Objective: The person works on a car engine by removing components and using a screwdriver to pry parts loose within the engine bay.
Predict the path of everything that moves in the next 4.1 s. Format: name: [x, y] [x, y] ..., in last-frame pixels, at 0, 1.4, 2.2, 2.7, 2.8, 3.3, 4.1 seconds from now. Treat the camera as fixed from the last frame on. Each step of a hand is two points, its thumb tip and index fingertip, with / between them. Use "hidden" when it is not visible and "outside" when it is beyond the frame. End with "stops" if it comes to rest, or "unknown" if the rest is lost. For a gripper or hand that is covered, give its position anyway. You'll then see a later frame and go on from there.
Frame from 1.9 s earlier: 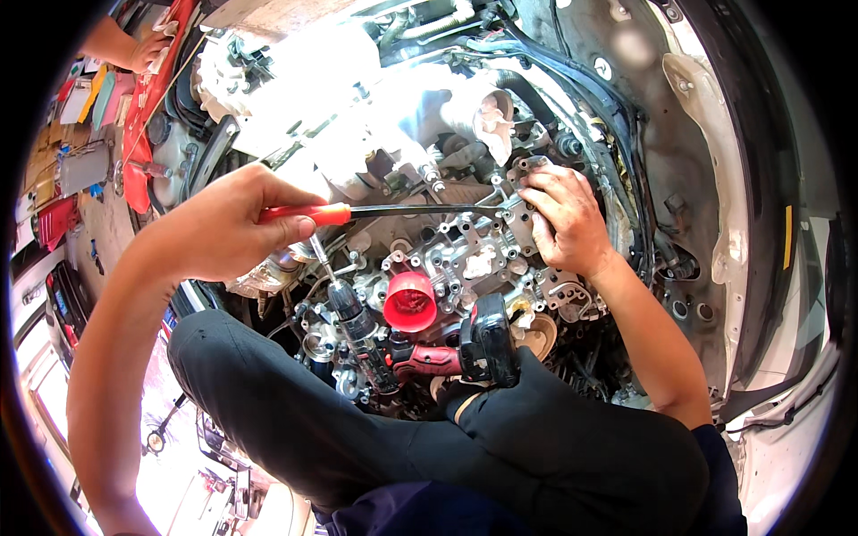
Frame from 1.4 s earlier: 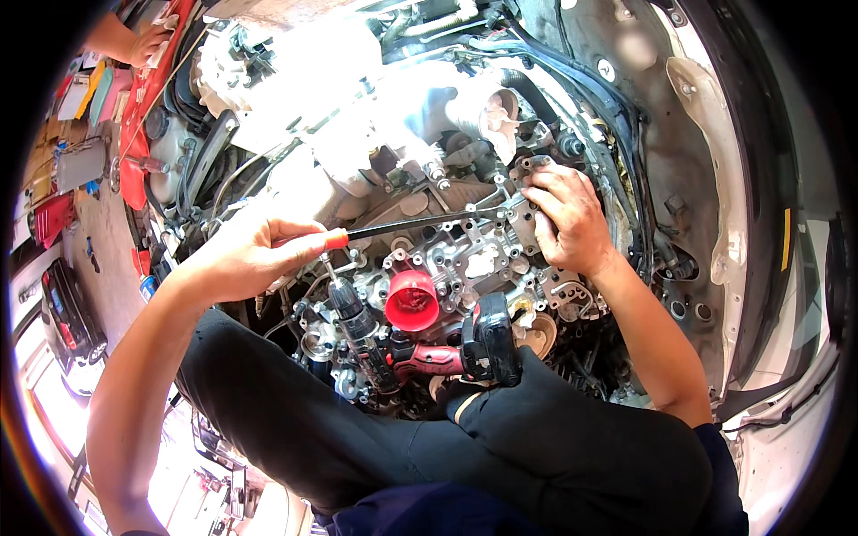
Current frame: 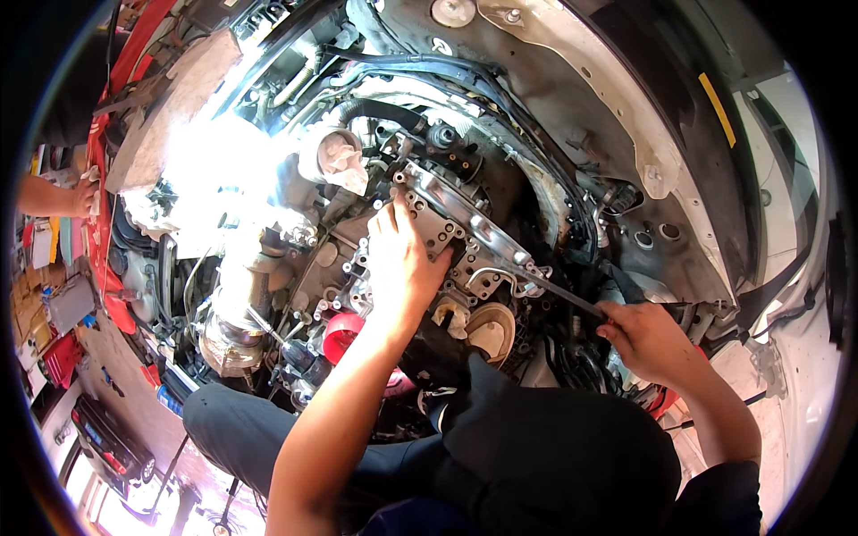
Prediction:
long red-handled screwdriver: [587, 307] [575, 304] [566, 310] [567, 308] [568, 309] [592, 264] [399, 80]
left hand: [444, 250]/[396, 193] [444, 247]/[401, 203] [443, 249]/[410, 206] [443, 248]/[412, 207] [443, 248]/[413, 209] [447, 250]/[397, 209] [458, 249]/[411, 210]
right hand: [602, 327]/[602, 311] [590, 331]/[591, 298] [578, 334]/[573, 306] [574, 331]/[571, 307] [575, 331]/[572, 307] [624, 299]/[615, 264] [407, 54]/[403, 44]

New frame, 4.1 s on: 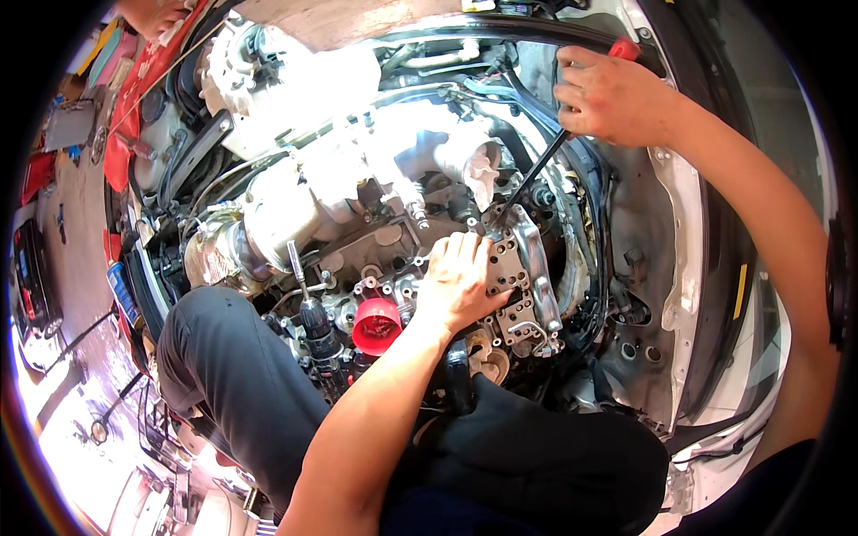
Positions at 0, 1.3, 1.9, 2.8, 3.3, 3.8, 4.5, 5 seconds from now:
long red-handled screwdriver: [560, 139] [520, 133] [503, 144] [501, 134] [500, 134] [620, 223] [568, 373] [566, 372]
left hand: [505, 293]/[488, 240] [500, 292]/[491, 248] [498, 294]/[486, 258] [500, 291]/[483, 261] [498, 291]/[485, 260] [493, 265]/[480, 232] [504, 227]/[474, 229] [501, 222]/[470, 230]
right hand: [581, 126]/[583, 117] [522, 116]/[523, 118] [509, 116]/[514, 118] [496, 117]/[499, 117] [486, 120]/[483, 118] [629, 242]/[628, 228] [562, 373]/[568, 376] [557, 375]/[564, 380]

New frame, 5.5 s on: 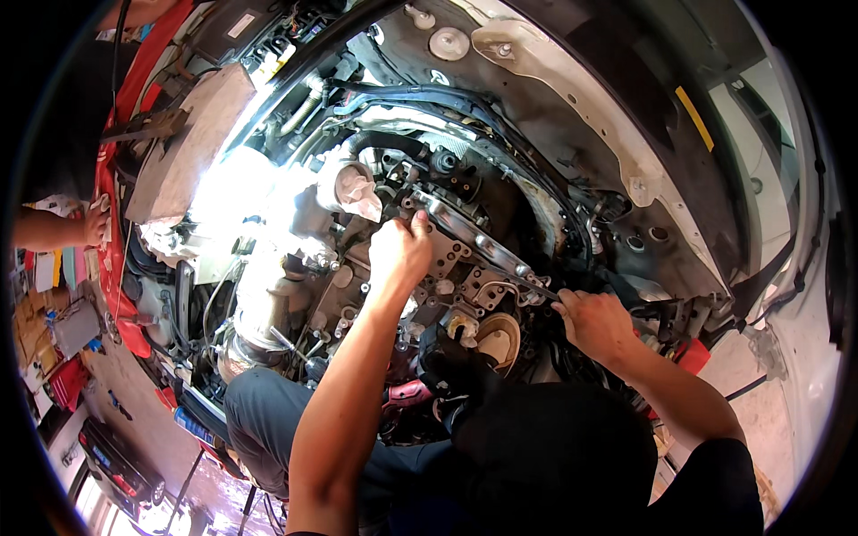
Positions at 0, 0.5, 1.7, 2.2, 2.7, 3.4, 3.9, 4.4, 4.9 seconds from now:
long red-handled screwdriver: [566, 304] [565, 305] [511, 338] [507, 341] [503, 337] [519, 341] [518, 340] [524, 331] [512, 320]
metal engine bracket with bolt holes: [445, 251] [445, 251] [445, 251] [438, 250] [411, 253] [353, 332] [352, 355] [356, 366] [375, 361]
left hand: [422, 209]/[407, 237] [421, 206]/[408, 232] [422, 273]/[395, 252] [454, 269]/[413, 225] [429, 272]/[378, 232] [285, 357]/[390, 287] [265, 384]/[391, 300] [369, 394]/[335, 336] [387, 379]/[354, 333]
right hand: [558, 309]/[565, 302] [556, 310]/[565, 304] [508, 344]/[515, 344] [499, 345]/[508, 347] [497, 343]/[504, 340] [516, 349]/[522, 348] [515, 348]/[519, 345] [519, 338]/[523, 336] [503, 329]/[507, 324]

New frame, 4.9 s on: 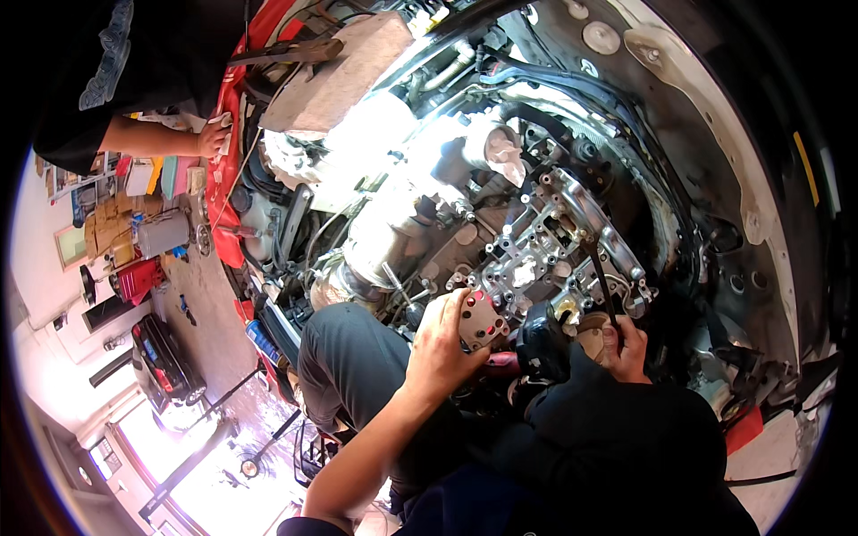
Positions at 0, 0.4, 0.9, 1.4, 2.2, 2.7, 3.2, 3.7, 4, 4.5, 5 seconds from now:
long red-handled screwdriver: [613, 322] [618, 322] [612, 322] [629, 308] [544, 384] [429, 456] [372, 431] [373, 462] [318, 397] [274, 354] [261, 356]
metal engine bracket with bolt holes: [479, 322] [478, 319] [486, 319] [492, 293] [222, 177] [228, 165] [224, 167] [217, 170] [208, 181] stops
red plastic cup: [480, 301] [480, 306] [488, 303] hidden hidden hidden hidden [220, 180] [204, 201] stops
left hand: [483, 343]/[467, 289] [488, 343]/[464, 293] [487, 341]/[476, 290] [486, 319]/[470, 272] [232, 183]/[213, 174] [243, 168]/[223, 157] [236, 164]/[219, 158] [229, 174]/[207, 168] [222, 215]/[208, 205] [262, 336]/[256, 325] [287, 346]/[280, 334]
right hand: [603, 328]/[606, 325] [605, 327]/[608, 326] [601, 328]/[604, 327] [620, 313]/[624, 307] [604, 360]/[618, 358] [460, 485]/[480, 489] [413, 452]/[423, 459] [418, 459]/[427, 468] [353, 412]/[369, 413] [299, 369]/[303, 359] [298, 373]/[297, 361]

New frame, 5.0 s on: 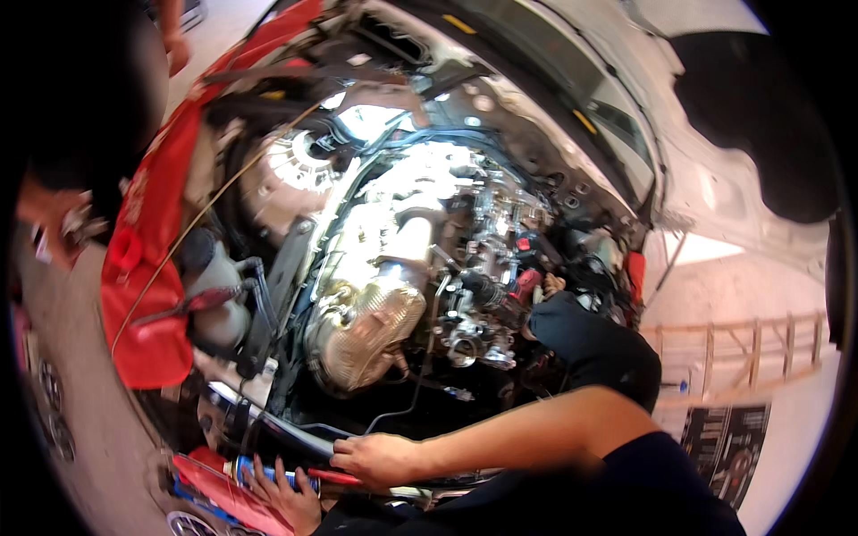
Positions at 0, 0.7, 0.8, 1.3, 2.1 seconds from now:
long red-handled screwdriver: [308, 473] [332, 463] [332, 463] hidden hidden
left hand: [298, 469]/[278, 459] [308, 362]/[302, 333] [374, 321]/[377, 289] [483, 272]/[479, 245] [498, 241]/[490, 221]
right hand: [359, 472]/[345, 460] [559, 234]/[557, 226] [555, 231]/[552, 222] [542, 225]/[541, 217] [526, 211]/[522, 209]

